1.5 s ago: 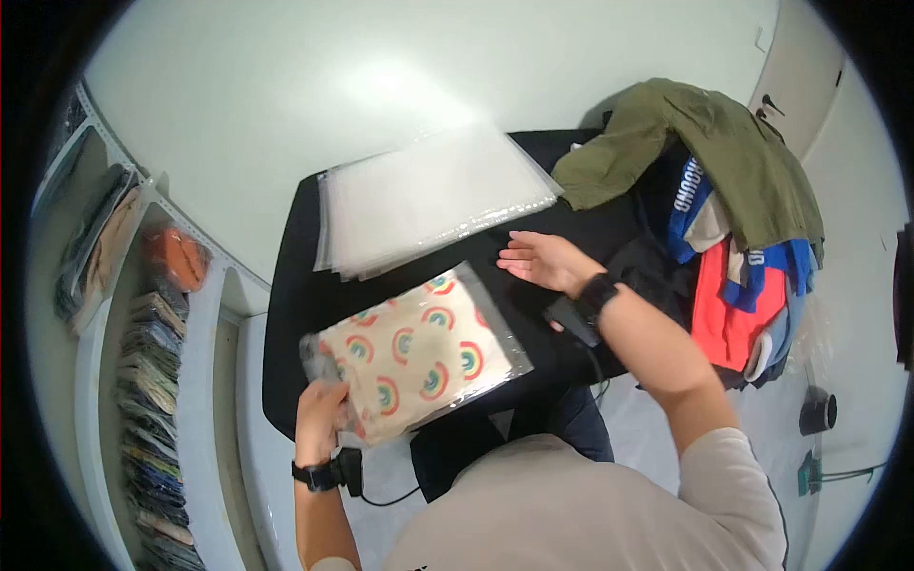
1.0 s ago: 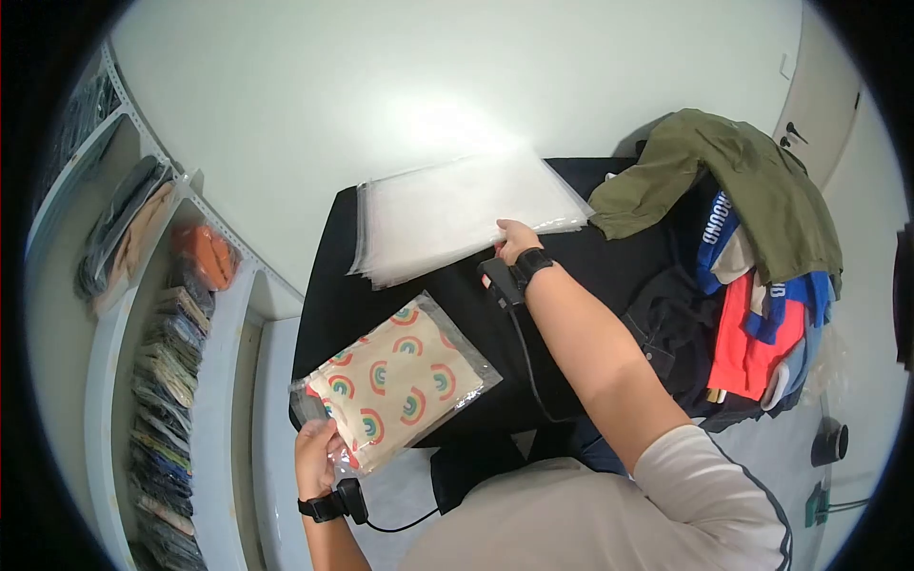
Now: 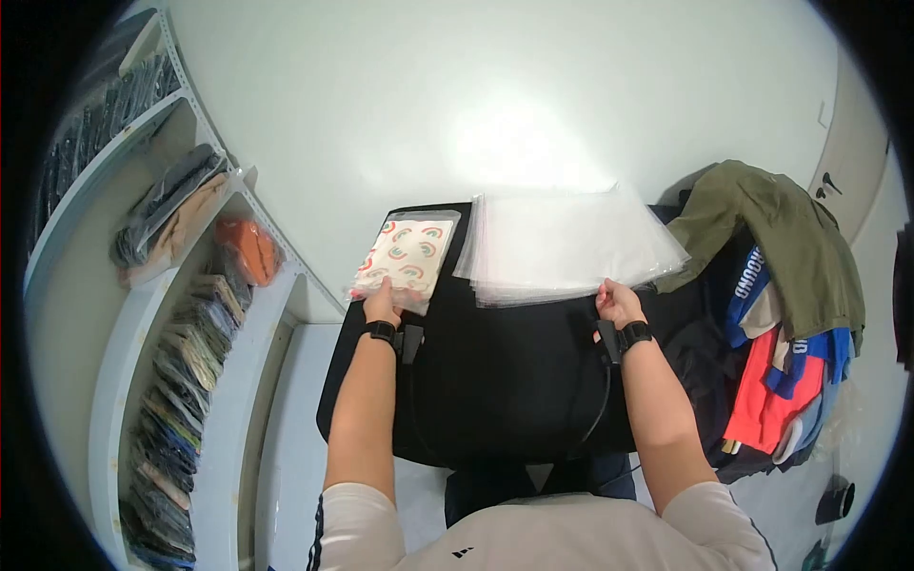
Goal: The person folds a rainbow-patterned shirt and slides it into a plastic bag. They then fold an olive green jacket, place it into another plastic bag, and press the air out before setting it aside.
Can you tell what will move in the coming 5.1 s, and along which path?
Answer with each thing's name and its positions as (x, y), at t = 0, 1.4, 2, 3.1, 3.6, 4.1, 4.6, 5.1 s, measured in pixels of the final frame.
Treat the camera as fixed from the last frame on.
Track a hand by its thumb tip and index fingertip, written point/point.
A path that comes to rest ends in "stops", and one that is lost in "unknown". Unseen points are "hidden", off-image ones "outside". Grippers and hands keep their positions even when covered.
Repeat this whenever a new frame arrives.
stack of clear plastic bags: (564, 246) (555, 217) stops
olive green jacket: (775, 228) (787, 217) (809, 529) (740, 418) (666, 376) (460, 487) (554, 405) (559, 400)
left hand: (384, 279)/(383, 280) (421, 314)/(428, 326) (653, 527)/(703, 439) (572, 440)/(578, 359) (306, 319)/(296, 280) (215, 255)/(234, 215) (590, 248)/(579, 212) (421, 409)/(407, 354)
right hand: (605, 279)/(605, 280) (854, 196)/(849, 200) unknown

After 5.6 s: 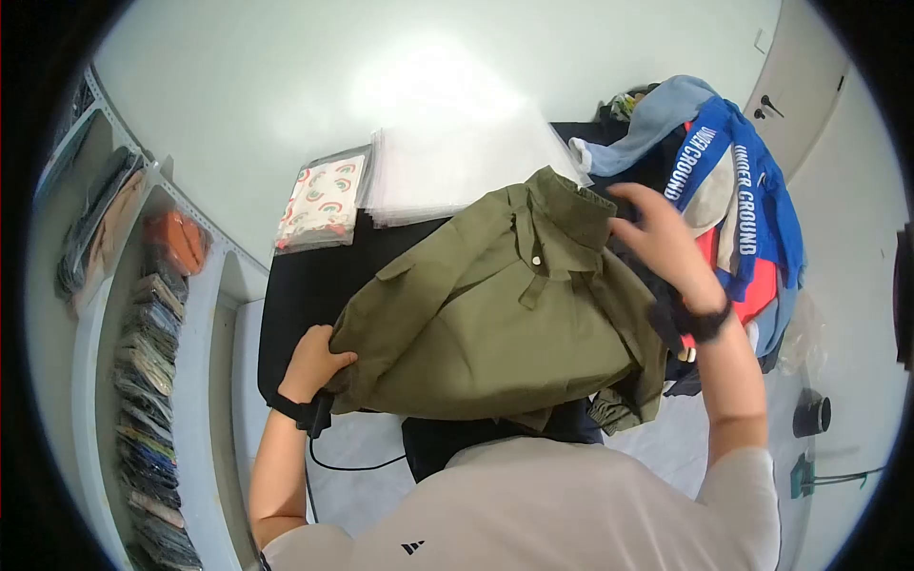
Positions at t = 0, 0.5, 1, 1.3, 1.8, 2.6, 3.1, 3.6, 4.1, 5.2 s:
olive green jacket: (493, 317) (477, 296) (501, 260) (511, 273) (508, 287) (520, 289) (502, 297) (497, 297) (487, 286) (477, 276)
left hand: (353, 356)/(334, 338) (325, 342)/(307, 334) (372, 177)/(363, 162) (373, 248)/(366, 236) (427, 360)/(435, 393) (434, 360)/(418, 380) (363, 363)/(368, 367) (356, 377)/(354, 376) (245, 266)/(249, 269) (351, 212)/(346, 201)
right hand: (619, 221)/(620, 189) (595, 170)/(601, 169) (637, 143)/(642, 145) (668, 233)/(670, 216) (657, 347)/(665, 338) (647, 433)/(638, 428) (641, 342)/(653, 338) (684, 306)/(671, 311) (649, 219)/(655, 224) (573, 174)/(584, 179)

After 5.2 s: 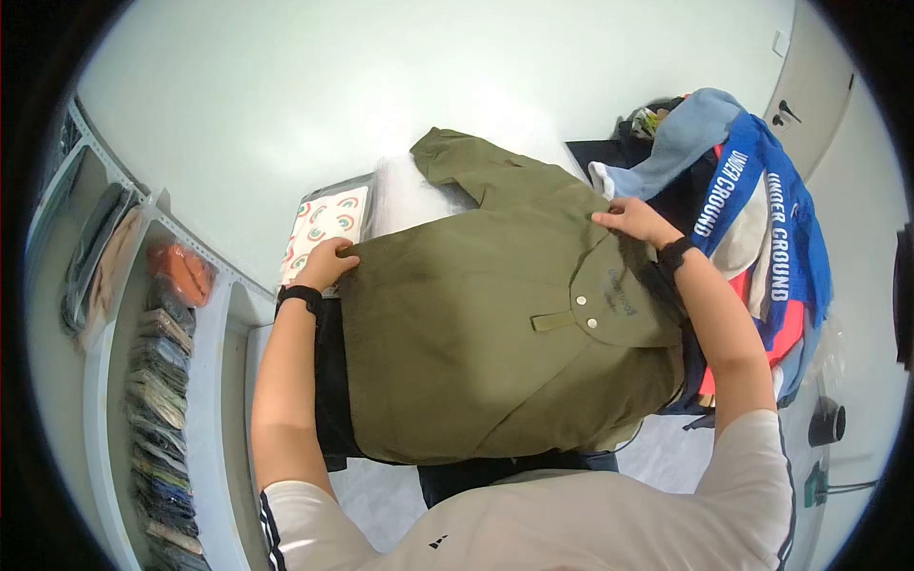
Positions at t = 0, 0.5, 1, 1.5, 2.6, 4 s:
olive green jacket: (493, 321) (497, 309) (497, 321) (515, 324) (511, 377) (526, 320)
left hand: (354, 258)/(349, 244) (340, 212)/(334, 209) (376, 236)/(372, 221) (347, 418)/(344, 420) (361, 472)/(363, 460) (544, 384)/(552, 343)
right hand: (597, 212)/(608, 213) (613, 192)/(620, 190) (575, 184)/(585, 177) (678, 229)/(674, 225) (684, 447)/(670, 427) (657, 282)/(625, 281)

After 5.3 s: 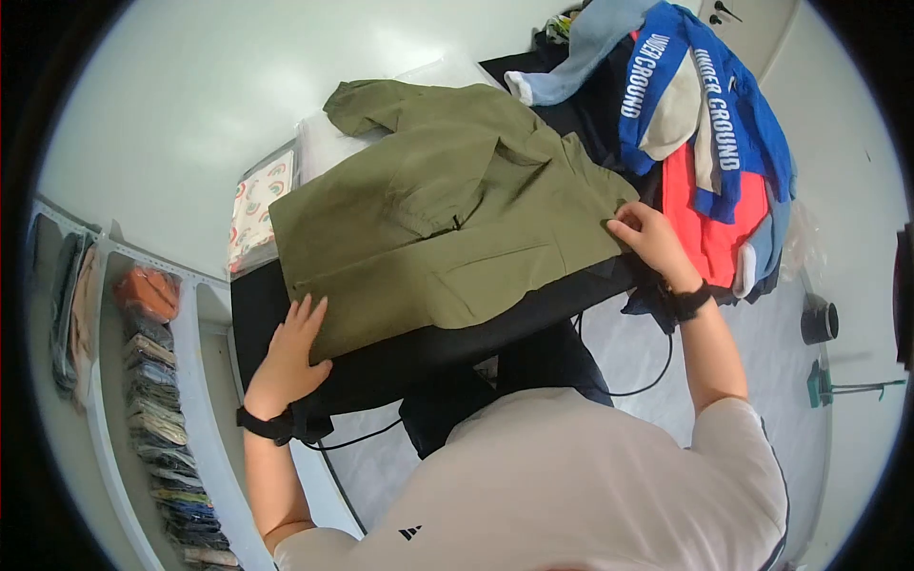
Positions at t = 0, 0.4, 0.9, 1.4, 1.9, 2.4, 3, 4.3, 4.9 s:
olive green jacket: (443, 221) (448, 213) (447, 221) (448, 225) (430, 237) (418, 234) (418, 234) (425, 256) (422, 246)
left hand: (316, 351)/(321, 302) (395, 202)/(377, 192) (344, 183)/(349, 185) (293, 198)/(295, 174) (306, 294)/(299, 261) (351, 301)/(340, 256) (280, 233)/(289, 218) (297, 301)/(302, 283) (352, 232)/(394, 189)
right hand: (610, 228)/(621, 223) (590, 211)/(589, 196) (590, 222)/(601, 216) (607, 233)/(615, 219) (615, 237)/(614, 225) (546, 258)/(511, 219) (514, 212)/(495, 193) (526, 192)/(536, 195) (464, 238)/(428, 244)

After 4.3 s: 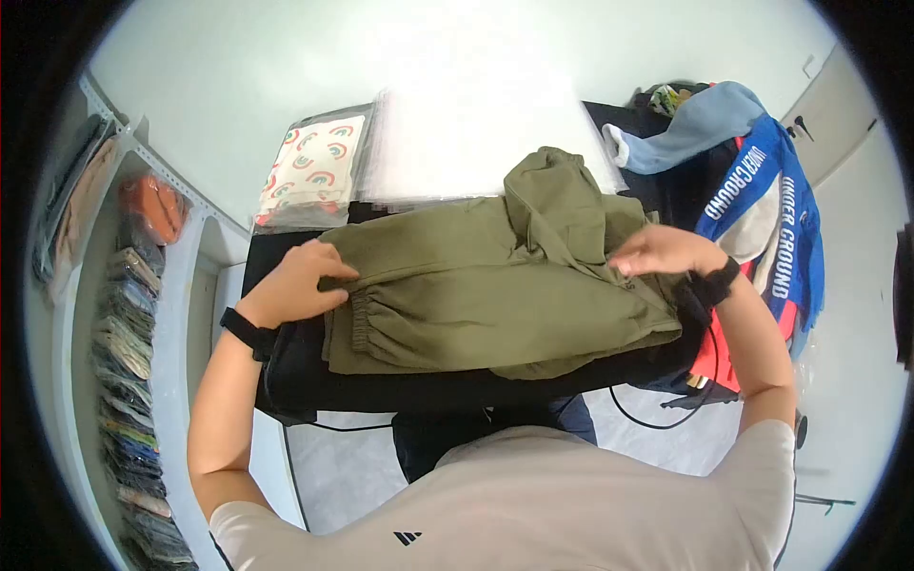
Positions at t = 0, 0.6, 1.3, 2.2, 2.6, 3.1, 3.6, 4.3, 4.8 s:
olive green jacket: (500, 293) (516, 290) (546, 280) (516, 283) (495, 284) (498, 277) (498, 290) (468, 316) (463, 310)
left hand: (342, 294)/(354, 276) (451, 250)/(522, 226) (479, 311)/(496, 299) (358, 235)/(350, 209) (316, 257)/(303, 256) (348, 269)/(343, 280) (345, 300)/(351, 280) (295, 344)/(309, 340) (300, 347)/(309, 340)
right hand: (620, 266)/(619, 267) (562, 298)/(531, 294) (658, 223)/(634, 207) (625, 209)/(626, 206) (629, 216)/(627, 187) (447, 346)/(444, 291) (453, 362)/(446, 306) (443, 377)/(450, 318) (351, 364)/(358, 308)

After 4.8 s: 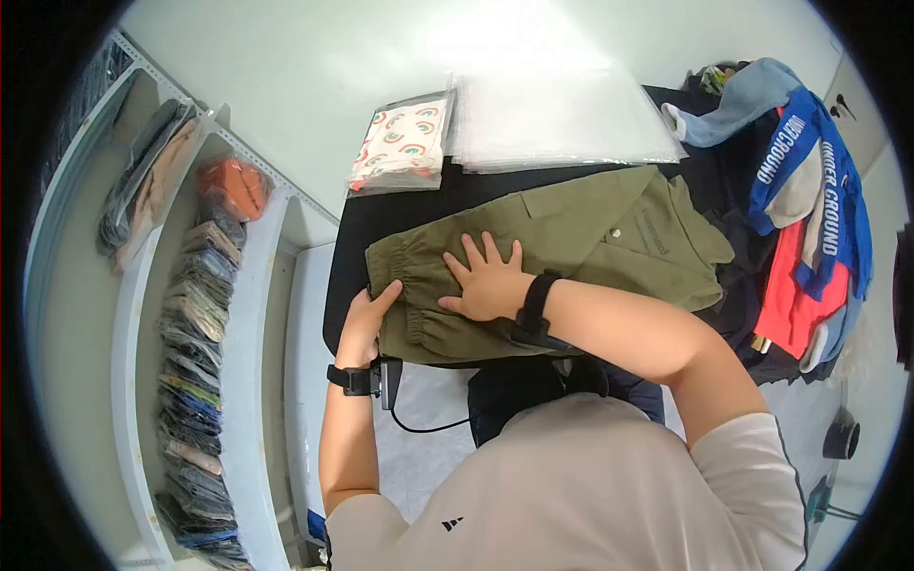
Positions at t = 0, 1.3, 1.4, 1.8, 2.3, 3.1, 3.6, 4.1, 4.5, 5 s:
olive green jacket: (547, 261) (595, 256) (593, 257) (594, 261) (615, 261) (622, 264) (615, 262) (629, 258) (677, 254) (616, 284)
left hand: (396, 283)/(402, 282) (539, 255)/(528, 225) (502, 261)/(486, 235) (526, 262)/(522, 257) (615, 238)/(591, 217) (673, 291)/(664, 241) (605, 225)/(611, 214) (631, 236)/(636, 228) (657, 316)/(693, 271) (604, 365)/(646, 319)
right hand: (443, 299)/(451, 252) (598, 253)/(591, 245) (602, 255)/(596, 249) (620, 264)/(631, 223) (634, 280)/(598, 267) (722, 269)/(701, 259) (656, 312)/(657, 267) (663, 324)/(669, 275) (680, 302)/(671, 263) (673, 229)/(654, 257)

